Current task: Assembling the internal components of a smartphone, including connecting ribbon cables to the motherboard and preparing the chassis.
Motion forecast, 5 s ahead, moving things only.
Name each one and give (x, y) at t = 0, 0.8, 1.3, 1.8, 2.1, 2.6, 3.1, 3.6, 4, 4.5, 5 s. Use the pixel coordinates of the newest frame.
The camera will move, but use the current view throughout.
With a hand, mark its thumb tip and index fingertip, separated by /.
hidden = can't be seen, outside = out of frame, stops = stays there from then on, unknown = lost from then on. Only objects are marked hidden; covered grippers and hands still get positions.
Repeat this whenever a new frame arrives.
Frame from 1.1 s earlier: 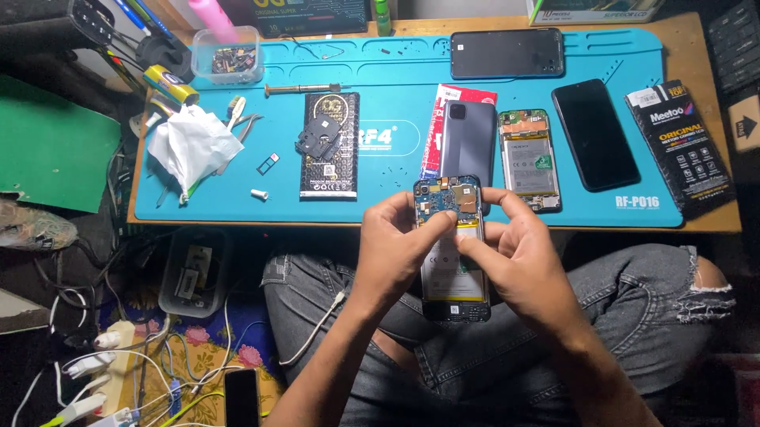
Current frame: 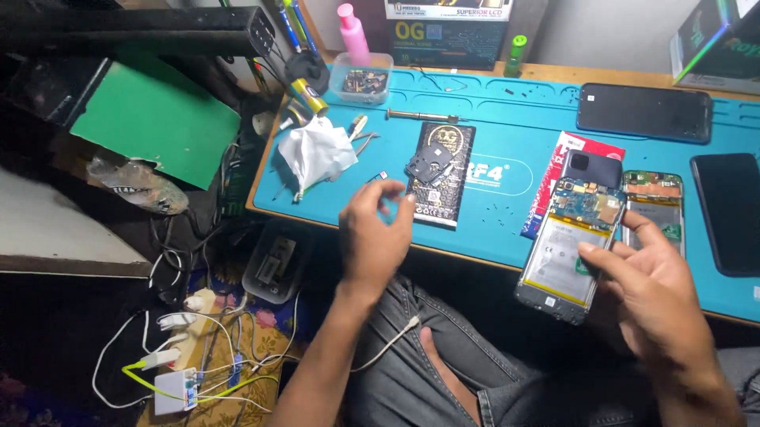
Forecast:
opened smartphone with exposed battery: (571, 251) (549, 241) (557, 255) (563, 255) (567, 254) (571, 254) (572, 256) (572, 257) (573, 256) (577, 256) (568, 269)
black plastic motherboard cover: (430, 166) (521, 169) (574, 201) (567, 204) (560, 206) (565, 205) (565, 207) (564, 208) (565, 208) (568, 208) (548, 223)
left hand: (407, 197)/(405, 191) (500, 191)/(505, 166) (542, 219)/(559, 199) (552, 219)/(575, 194) (544, 205)/(537, 197) (552, 199)/(545, 197) (552, 195)/(547, 197) (546, 201)/(545, 197) (535, 200)/(541, 198) (549, 194)/(551, 196) (575, 198)/(573, 204)
right hand: (584, 243)/(603, 216) (575, 221)/(572, 187) (594, 212)/(569, 195) (592, 212)/(575, 191) (596, 212)/(577, 190) (599, 214)/(582, 190) (601, 215)/(583, 191) (596, 215)/(579, 194) (596, 215)/(578, 191) (599, 216)/(580, 193) (575, 225)/(557, 225)

